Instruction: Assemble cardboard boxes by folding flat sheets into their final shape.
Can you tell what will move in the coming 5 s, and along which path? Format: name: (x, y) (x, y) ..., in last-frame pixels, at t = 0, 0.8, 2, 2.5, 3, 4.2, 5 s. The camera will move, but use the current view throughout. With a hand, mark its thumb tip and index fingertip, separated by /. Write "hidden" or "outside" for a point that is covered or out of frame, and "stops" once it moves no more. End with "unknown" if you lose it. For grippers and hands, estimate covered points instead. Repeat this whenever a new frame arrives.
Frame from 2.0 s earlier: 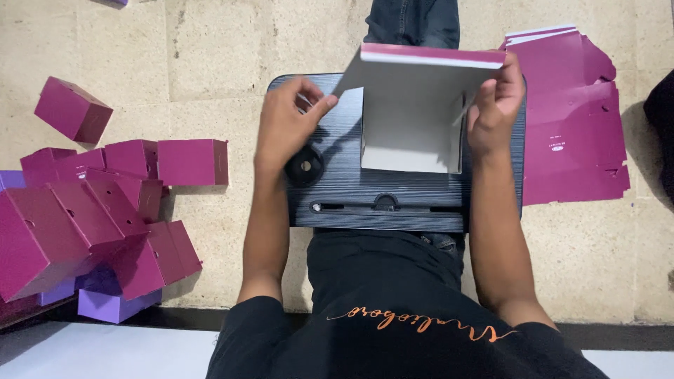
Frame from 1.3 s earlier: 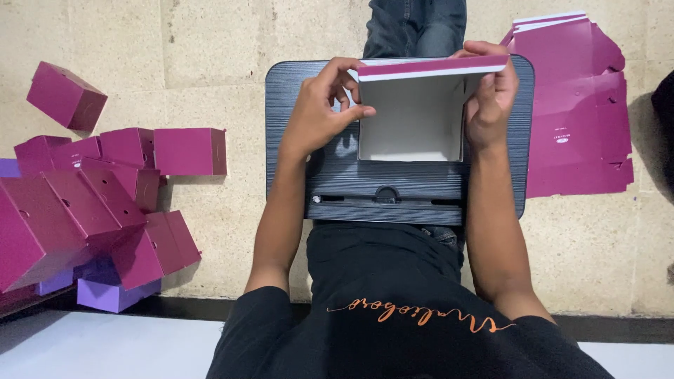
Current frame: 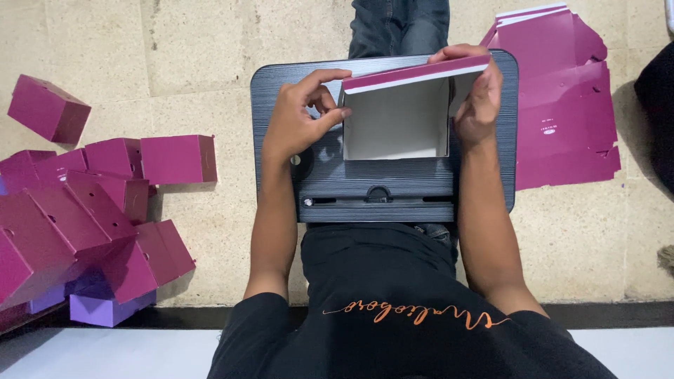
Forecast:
magenta cardboard box: (402, 108) (401, 109) (397, 74) (396, 76) (394, 79) (392, 78) (374, 68)
left hand: (348, 110)/(352, 77) (348, 111)/(352, 77) (340, 94)/(341, 57) (355, 104)/(353, 87) (362, 115)/(355, 64) (358, 103)/(335, 45) (338, 85)/(311, 35)
right hand: (487, 76)/(448, 53) (484, 77)/(448, 56) (464, 80)/(453, 65) (456, 79)/(445, 89) (436, 86)/(439, 102) (437, 66)/(446, 29) (394, 114)/(428, 25)

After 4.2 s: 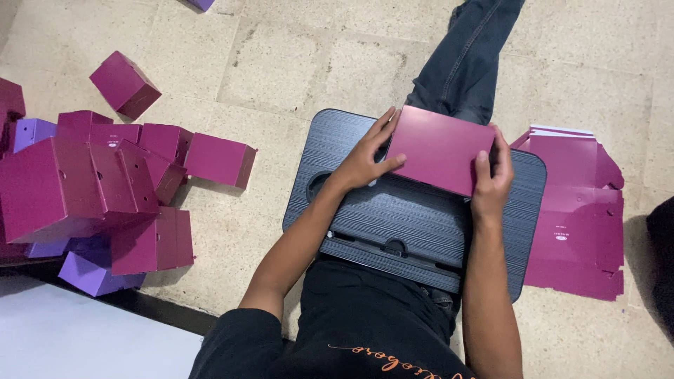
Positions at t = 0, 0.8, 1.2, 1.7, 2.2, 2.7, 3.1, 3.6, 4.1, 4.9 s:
magenta cardboard box: (440, 151) (430, 139) (432, 146) (247, 142) (246, 188) (250, 223) (220, 237) (215, 237) (205, 234) (189, 229)
left hand: (406, 162)/(401, 112) (395, 143)/(385, 99) (394, 211)/(384, 104) (280, 188)/(195, 159) (261, 209)/(213, 220) (267, 244)/(215, 251) (243, 248)/(195, 274) (240, 247)/(193, 276) (233, 243)/(185, 272) (221, 235)/(177, 271)
right hand: (481, 152)/(495, 127) (436, 180)/(483, 120) (470, 174)/(483, 126) (480, 159)/(456, 132) (474, 151)/(454, 138) (475, 148)/(451, 136) (474, 146)/(451, 133) (474, 152)/(454, 138) stops

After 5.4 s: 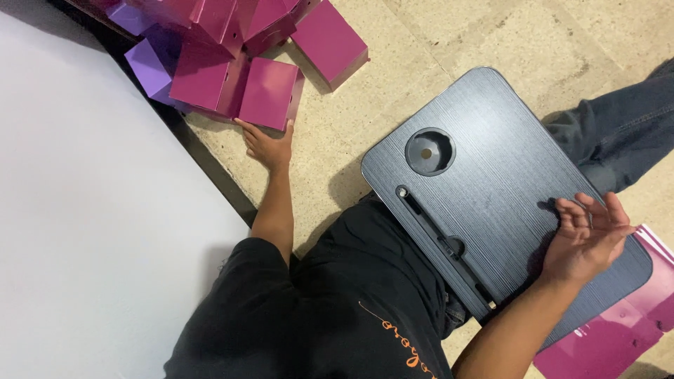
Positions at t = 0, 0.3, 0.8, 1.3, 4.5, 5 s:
left hand: (291, 120)/(236, 121) (294, 122)/(239, 114) (294, 114)/(238, 112) (294, 115)/(238, 114) (356, 68)/(367, 23) (420, 89)/(427, 63)
right hand: (630, 230)/(609, 195) (632, 231)/(608, 197) (633, 232)/(610, 198) (633, 232)/(610, 197) (477, 354)/(477, 348) (523, 306)/(516, 306)

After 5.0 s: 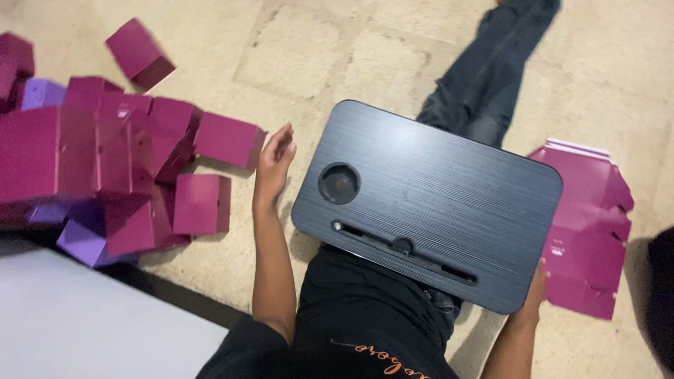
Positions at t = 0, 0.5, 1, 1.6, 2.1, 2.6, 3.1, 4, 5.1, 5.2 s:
magenta die-cut cardboard sheet with gray back: (571, 230) (571, 230) (571, 230) (571, 230) outside (497, 186) (423, 215) (411, 200) (412, 201) (408, 196)
left hand: (295, 146)/(291, 125) (331, 161)/(331, 137) (354, 181)/(352, 155) (348, 183)/(347, 154) (336, 185)/(330, 155) (343, 175)/(294, 120) (383, 211)/(393, 180) (431, 234)/(445, 213) (463, 266)/(477, 224) (460, 266)/(471, 219)
right hand: (505, 260)/(502, 263) (515, 267)/(517, 263) (507, 257)/(499, 261) (522, 260)/(516, 265) outside outside/(669, 237) (514, 204)/(517, 197) (440, 246)/(460, 216) (459, 270)/(476, 232) (461, 262)/(478, 225)

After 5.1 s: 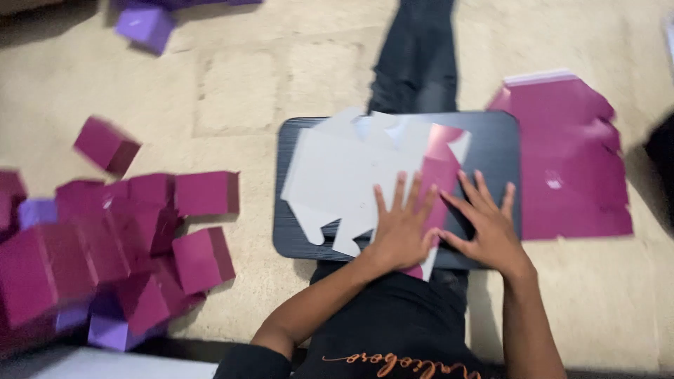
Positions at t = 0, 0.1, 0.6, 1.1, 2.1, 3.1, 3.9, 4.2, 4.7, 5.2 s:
magenta die-cut cardboard sheet with gray back: (374, 187) (370, 184) (371, 183) (366, 185) (357, 189) (358, 186) (358, 182) stops
left hand: (438, 231)/(436, 186) (437, 232)/(430, 183) (441, 236)/(431, 182) (439, 234)/(429, 180) (435, 231)/(420, 181) stops
right hand: (439, 235)/(439, 194) (437, 227)/(438, 186) (440, 206)/(454, 163) (441, 182)/(463, 135) (434, 184)/(463, 140) (443, 148)/(470, 116) (429, 219)/(436, 179) (427, 209)/(435, 179) (436, 153)/(449, 127) (426, 182)/(440, 150)

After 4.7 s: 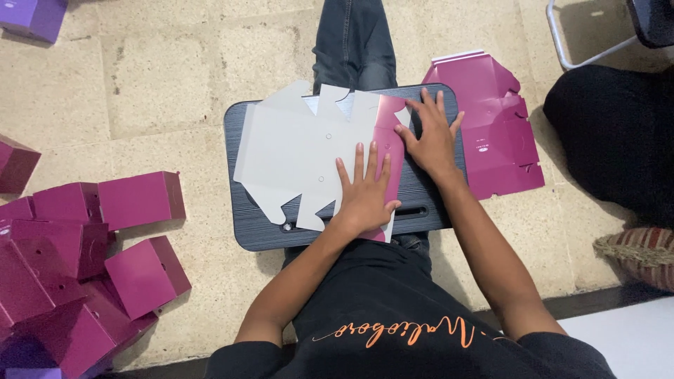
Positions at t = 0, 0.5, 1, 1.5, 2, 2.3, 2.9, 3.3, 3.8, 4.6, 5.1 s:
magenta die-cut cardboard sheet with gray back: (324, 158) (324, 158) (329, 157) (328, 157) (328, 159) (328, 159) (329, 154) (355, 147) (370, 148) (366, 150) (364, 152)
left hand: (402, 202)/(389, 155) (401, 202)/(387, 156) (409, 218)/(384, 155) (412, 222)/(385, 158) (414, 216)/(385, 157) (404, 200)/(383, 154) (394, 190)/(387, 150) (372, 170)/(399, 129) (370, 167)/(359, 131) (383, 192)/(356, 132) (384, 191)/(354, 133)
right hand: (396, 128)/(406, 102) (390, 155)/(400, 124) (387, 204)/(397, 155) (388, 181)/(409, 128) (401, 126)/(417, 94) (397, 156)/(410, 120) (408, 149)/(423, 119) (409, 149)/(427, 118) (396, 164)/(413, 129) (384, 179)/(391, 147) (408, 135)/(419, 105)

